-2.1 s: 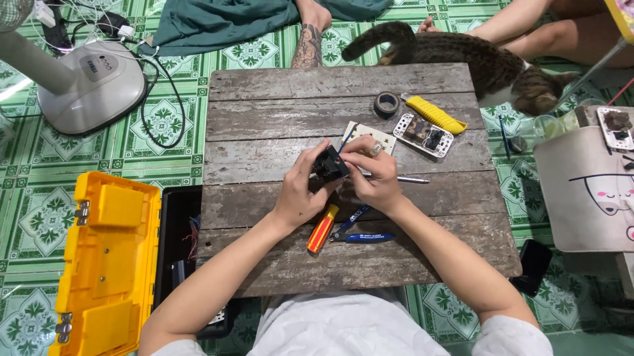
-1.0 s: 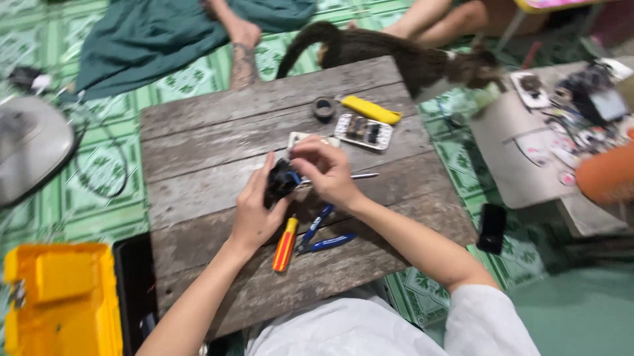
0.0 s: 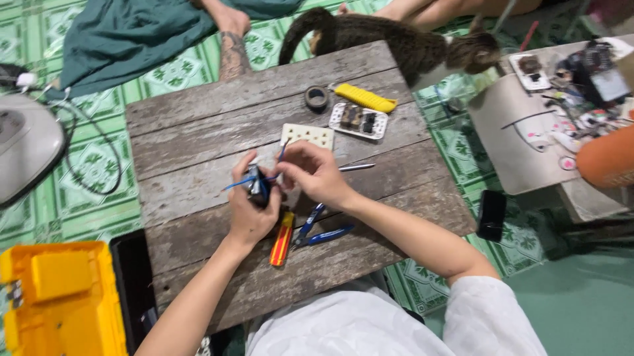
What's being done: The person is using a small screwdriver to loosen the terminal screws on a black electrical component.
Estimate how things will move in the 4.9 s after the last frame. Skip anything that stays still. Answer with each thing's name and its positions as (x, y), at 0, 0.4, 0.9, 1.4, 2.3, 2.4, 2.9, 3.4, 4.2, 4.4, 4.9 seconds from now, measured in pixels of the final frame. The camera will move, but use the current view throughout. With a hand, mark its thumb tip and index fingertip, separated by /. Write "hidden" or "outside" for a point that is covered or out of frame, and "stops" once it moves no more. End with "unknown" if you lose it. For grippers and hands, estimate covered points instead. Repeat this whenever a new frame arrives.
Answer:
black electrical component with blue wires: (259, 186) (258, 184) (258, 184) (257, 183) (259, 183) (263, 183) (269, 178) (270, 180) (248, 165) stops
left hand: (277, 187)/(255, 151) (272, 185)/(258, 160) (276, 188)/(256, 157) (275, 185)/(254, 158) (286, 191)/(257, 155) (288, 191)/(259, 156) (279, 191)/(266, 154) (272, 189)/(268, 147) (256, 182)/(230, 136) (257, 182)/(231, 138) (259, 185)/(233, 151)
right hand: (278, 167)/(277, 159) (273, 167)/(266, 168) (274, 172)/(268, 178) (275, 172)/(267, 178) (275, 174)/(268, 177) (276, 173)/(272, 172) (283, 161)/(275, 151) (276, 163)/(270, 161) (278, 168)/(276, 168) stops

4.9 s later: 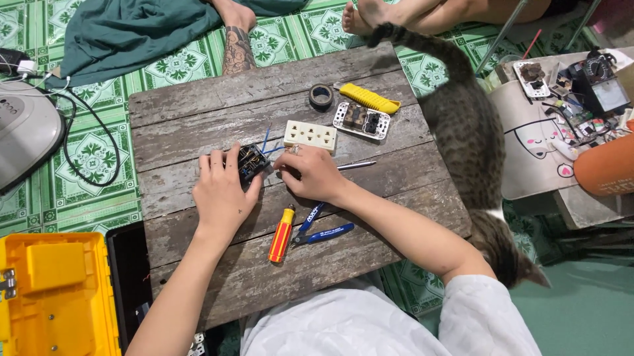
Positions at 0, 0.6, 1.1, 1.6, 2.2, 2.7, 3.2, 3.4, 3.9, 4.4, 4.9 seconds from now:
small silver screwdriver: (347, 166) (347, 166) (347, 166) (347, 166) (324, 172) (306, 177) (302, 178) (302, 178) (300, 177) (304, 174) (352, 146)
left hand: (260, 181)/(236, 147) (263, 180)/(236, 147) (262, 181)/(241, 154) (261, 183)/(247, 153) (264, 170)/(250, 141) stops
right hand: (284, 172)/(280, 170) (284, 171)/(281, 170) (298, 151)/(291, 149) (303, 157)/(301, 160) (311, 178)/(316, 173) (304, 175)/(311, 173) (304, 176)/(310, 173) (305, 176)/(310, 174) (305, 176)/(309, 172) (308, 175)/(305, 171) (308, 173)/(307, 167)

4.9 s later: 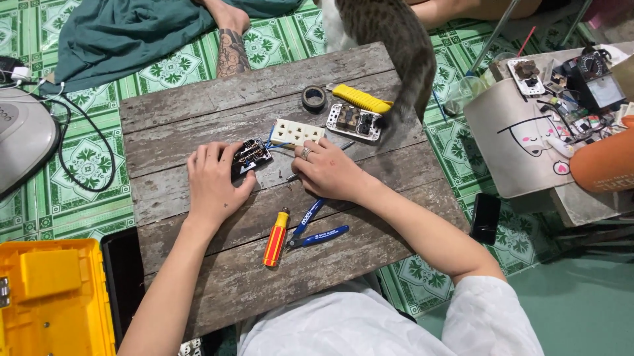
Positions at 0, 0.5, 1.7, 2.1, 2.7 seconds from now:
small silver screwdriver: (345, 146) hidden (314, 153) (303, 154) (306, 154)
right hand: (301, 175)/(299, 169) (296, 178)/(295, 173) (303, 159)/(304, 158) stops

